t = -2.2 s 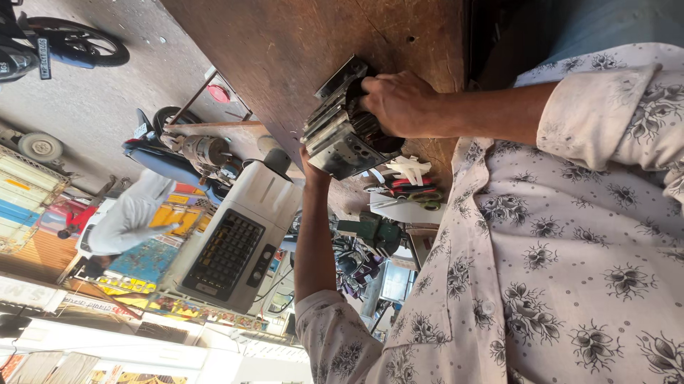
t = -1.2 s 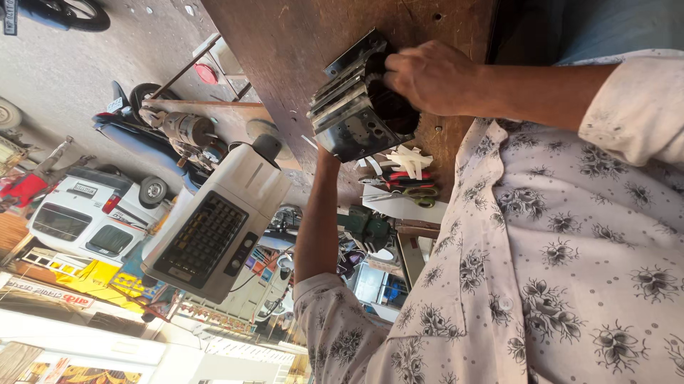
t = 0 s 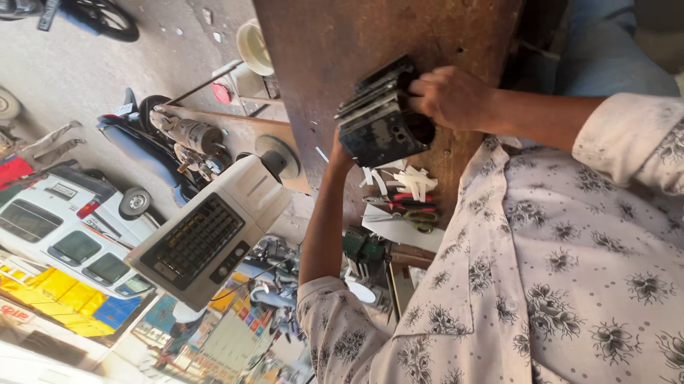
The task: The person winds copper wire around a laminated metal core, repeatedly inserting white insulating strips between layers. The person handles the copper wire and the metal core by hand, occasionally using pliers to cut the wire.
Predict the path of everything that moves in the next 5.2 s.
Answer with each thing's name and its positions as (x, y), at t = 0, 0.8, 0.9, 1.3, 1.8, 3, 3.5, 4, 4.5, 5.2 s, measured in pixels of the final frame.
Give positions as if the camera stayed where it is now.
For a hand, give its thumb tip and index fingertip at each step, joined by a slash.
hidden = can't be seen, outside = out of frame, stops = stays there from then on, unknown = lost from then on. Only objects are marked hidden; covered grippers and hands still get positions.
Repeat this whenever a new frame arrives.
black finned motor stator with copper windings: (383, 117) (386, 116) (385, 116) (382, 119) (385, 118) (384, 135) stops
white insulating strip: hidden hidden hidden hidden hidden hidden (453, 149) (432, 182) (442, 180) (441, 192)
left hand: (357, 119)/(367, 110) (360, 126)/(361, 123) (361, 127)/(361, 123) (348, 116)/(353, 109) (357, 110)/(362, 101) (437, 149)/(429, 157) (453, 158)/(447, 151) (442, 171)/(436, 159) (443, 179)/(440, 167) (445, 196)/(435, 184)
right hand: (424, 106)/(426, 105) (425, 100)/(418, 95) (423, 101)/(420, 99) (420, 100)/(418, 101) (420, 104)/(417, 98) (468, 142)/(461, 140) (460, 165)/(444, 154) (453, 180)/(437, 173) (457, 172)/(445, 174) (453, 193)/(442, 186)

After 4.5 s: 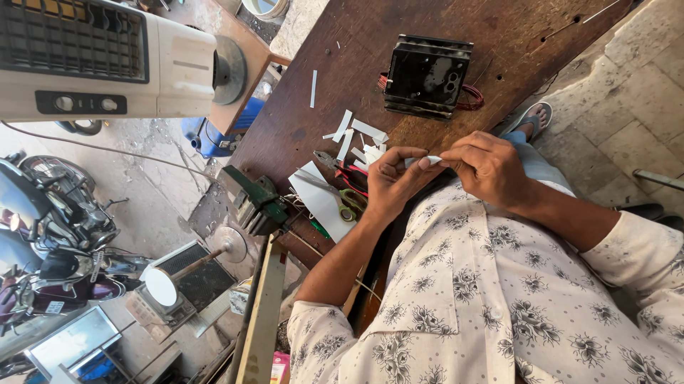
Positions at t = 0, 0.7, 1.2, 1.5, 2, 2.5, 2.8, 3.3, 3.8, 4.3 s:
black finned motor stator with copper windings: (427, 78) (427, 78) (427, 78) (398, 86) (391, 89) (384, 93) (384, 94) (384, 94) (379, 95) (376, 96)
white insulating strip: (425, 160) (439, 158) (506, 83) (433, 93) hidden hidden hidden hidden (413, 105) hidden
left hand: (423, 162)/(423, 153) (431, 168)/(436, 148) (331, 90)/(336, 84) (353, 87)/(360, 87) (358, 85)/(359, 89) (362, 73)/(368, 75) (363, 73)/(370, 76) (364, 78)/(369, 79) (351, 81)/(358, 82) (344, 84)/(352, 83)
right hand: (448, 157)/(443, 150) (451, 162)/(454, 147) (504, 102)/(502, 101) (451, 105)/(446, 100) (436, 92)/(438, 108) (423, 104)/(421, 108) (426, 112)/(426, 110) (421, 113)/(421, 109) (423, 117)/(425, 107) (407, 113)/(409, 110)

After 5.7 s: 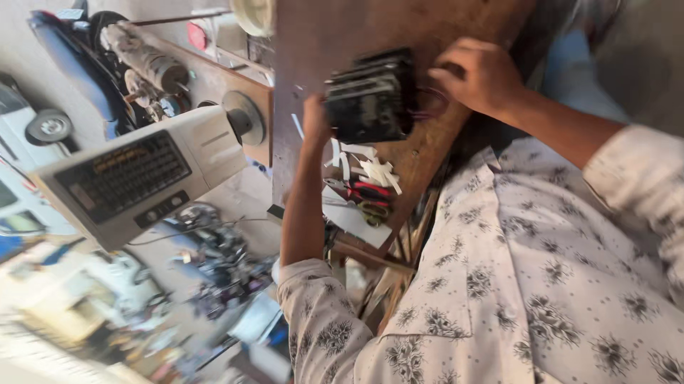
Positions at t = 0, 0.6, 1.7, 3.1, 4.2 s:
black finned motor stator with copper windings: (370, 98) (411, 67) (409, 73) (386, 86) (381, 83)
left hand: (337, 102)/(337, 95) (312, 67)/(314, 67) (380, 85)/(387, 74) (368, 96)/(374, 93) (371, 85)/(379, 77)
right hand: (435, 75)/(441, 65) (478, 69)/(483, 60) (471, 90)/(470, 78) (442, 88)/(440, 84) (403, 73)/(392, 78)

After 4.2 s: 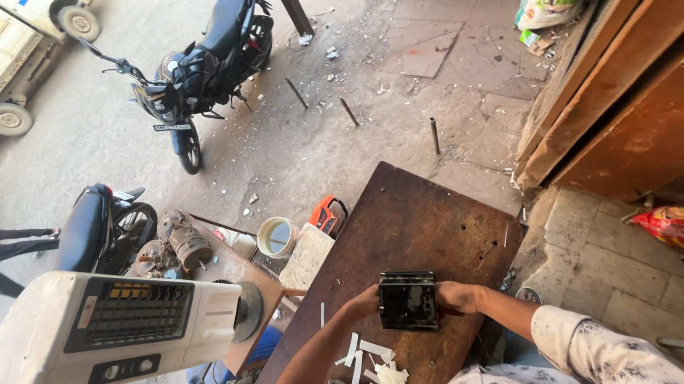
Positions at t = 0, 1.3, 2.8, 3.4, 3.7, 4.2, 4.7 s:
left hand: (400, 299)/(405, 295) (389, 319)/(393, 314) (436, 344)/(423, 332) (425, 341)/(421, 333) (419, 346)/(422, 339) (423, 341)/(427, 334) (440, 333)/(423, 325)
right hand: (424, 297)/(415, 299) (470, 311)/(451, 314) (433, 269)/(426, 268) (438, 354)/(418, 331) (434, 349)/(419, 327) (433, 335)/(421, 325) unknown

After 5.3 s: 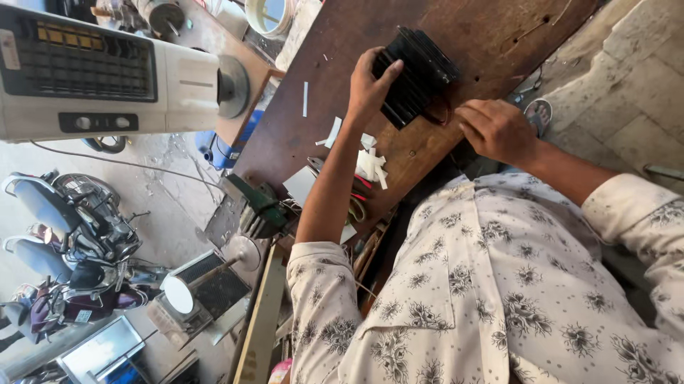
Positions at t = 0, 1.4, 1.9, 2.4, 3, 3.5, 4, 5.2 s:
black finned motor stator with copper windings: (413, 77) (410, 76) (413, 75) (420, 76) (400, 92) (418, 92) stops
left hand: (401, 61)/(385, 47) (464, 130)/(442, 92) (461, 124)/(442, 96) (404, 76)/(365, 59) (377, 131)/(373, 122) (377, 141)/(377, 143) (376, 126)/(386, 114) (362, 94)/(374, 85)
right hand: (453, 128)/(455, 111) (462, 115)/(457, 114) (461, 116)/(469, 117) (455, 124)/(457, 105) (436, 122)/(439, 108) (474, 110)/(473, 97) (475, 101)/(469, 92) (475, 97)/(465, 89)

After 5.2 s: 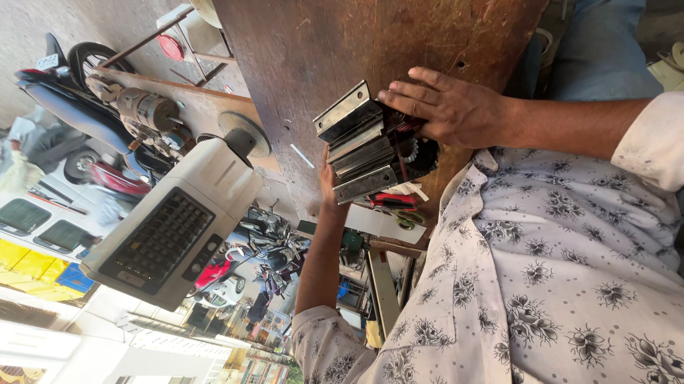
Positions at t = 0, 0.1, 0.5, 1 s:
left hand: (329, 165)/(335, 136) (335, 163)/(343, 136) (356, 165)/(347, 146) (361, 163)/(365, 142)

